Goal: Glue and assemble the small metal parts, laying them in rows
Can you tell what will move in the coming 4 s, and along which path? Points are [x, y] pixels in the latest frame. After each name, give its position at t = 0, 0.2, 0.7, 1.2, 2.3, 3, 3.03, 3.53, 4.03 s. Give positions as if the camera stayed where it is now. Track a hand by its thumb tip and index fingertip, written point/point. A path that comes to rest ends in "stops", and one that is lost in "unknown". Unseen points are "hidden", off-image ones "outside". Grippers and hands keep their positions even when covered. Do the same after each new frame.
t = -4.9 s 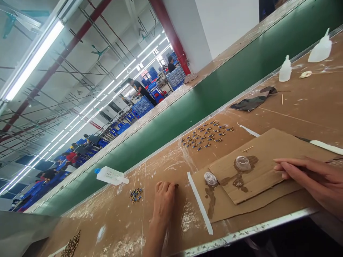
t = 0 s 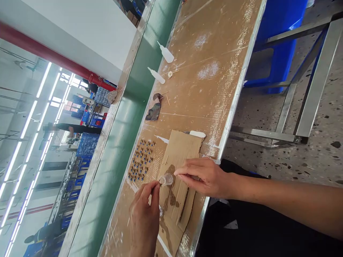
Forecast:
small brass metal part: [161, 182] [162, 181] [162, 181] [143, 237] outside outside outside outside outside
left hand: [158, 185]/[159, 185] [159, 185]/[160, 186] [159, 185]/[160, 186] [140, 243]/[139, 244] outside outside outside outside outside
right hand: [182, 177]/[177, 178] [183, 177]/[177, 178] [183, 176]/[178, 178] [183, 178]/[177, 178] [181, 182]/[178, 183] [183, 181]/[178, 181] [183, 181]/[178, 181] [183, 180]/[179, 181] outside

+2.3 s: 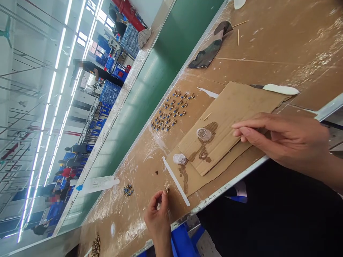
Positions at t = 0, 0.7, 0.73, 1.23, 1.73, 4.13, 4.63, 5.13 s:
small brass metal part: [167, 191] [167, 189] [167, 189] [167, 188] [199, 210] [208, 232] [163, 188] [161, 136]
left hand: [166, 192]/[165, 194] [168, 188]/[167, 192] [168, 188]/[167, 192] [168, 188]/[167, 191] [196, 219]/[195, 214] [203, 235]/[205, 233] [157, 184]/[158, 181] [158, 135]/[158, 137]
right hand: [242, 130]/[236, 130] [242, 130]/[235, 129] [242, 130]/[235, 129] [245, 127]/[238, 128] [213, 205]/[208, 205] [216, 234]/[210, 230] [223, 187]/[210, 187] [226, 162]/[214, 158]

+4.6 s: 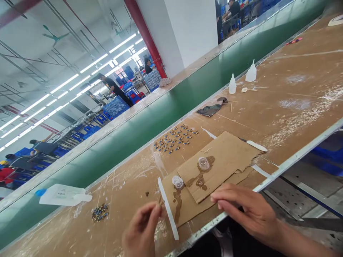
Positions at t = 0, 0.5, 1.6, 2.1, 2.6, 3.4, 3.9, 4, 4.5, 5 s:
small brass metal part: [161, 204] [164, 156] hidden hidden hidden hidden hidden hidden hidden hidden
left hand: [158, 197]/[157, 197] [161, 154]/[161, 157] [105, 215]/[111, 214] unknown
right hand: [222, 204]/[213, 201] [224, 186]/[217, 180] [221, 194]/[216, 184] [220, 187]/[210, 183] [220, 189]/[211, 184] [220, 190]/[213, 184] [217, 190]/[212, 185] [216, 191]/[212, 185] [218, 190]/[212, 184] [219, 189]/[212, 185]

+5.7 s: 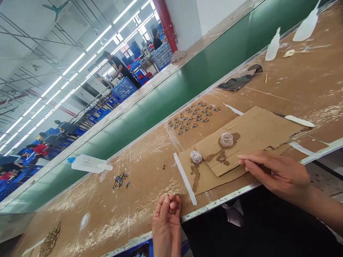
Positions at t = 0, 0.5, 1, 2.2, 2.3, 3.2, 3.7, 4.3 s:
white-handled knife: [297, 121] [297, 121] [293, 115] [220, 211] [221, 211] [228, 194] [219, 207] [221, 218]
small dark disc: [171, 199] hidden hidden hidden hidden [206, 221] [207, 216] hidden
right hand: [248, 163]/[239, 157] [286, 129]/[272, 128] [316, 119]/[295, 125] [218, 217]/[212, 214] [219, 217]/[212, 214] [220, 199]/[215, 196] [217, 208]/[211, 212] [220, 223]/[213, 224]

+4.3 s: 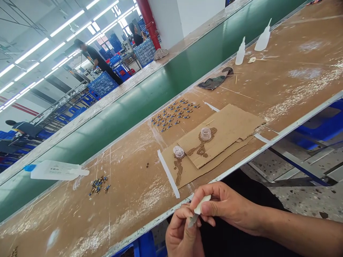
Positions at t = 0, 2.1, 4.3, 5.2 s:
white-handled knife: [201, 206] [205, 211] [192, 194] [183, 201]
small dark disc: hidden hidden [178, 219] [184, 224]
left hand: [194, 222]/[194, 222] [187, 219]/[187, 228] [179, 223]/[179, 226] unknown
right hand: [199, 210]/[193, 213] [200, 219]/[194, 217] [194, 208]/[200, 216] [188, 225]/[186, 226]

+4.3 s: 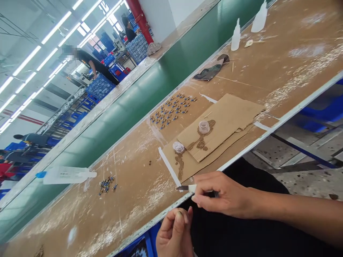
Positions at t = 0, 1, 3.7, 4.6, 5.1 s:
white-handled knife: [191, 188] [183, 195] hidden [267, 88] [267, 88]
small dark disc: [181, 212] [185, 217] [159, 185] [161, 197] [206, 220]
right hand: [194, 202]/[201, 208] [189, 218]/[188, 218] unknown

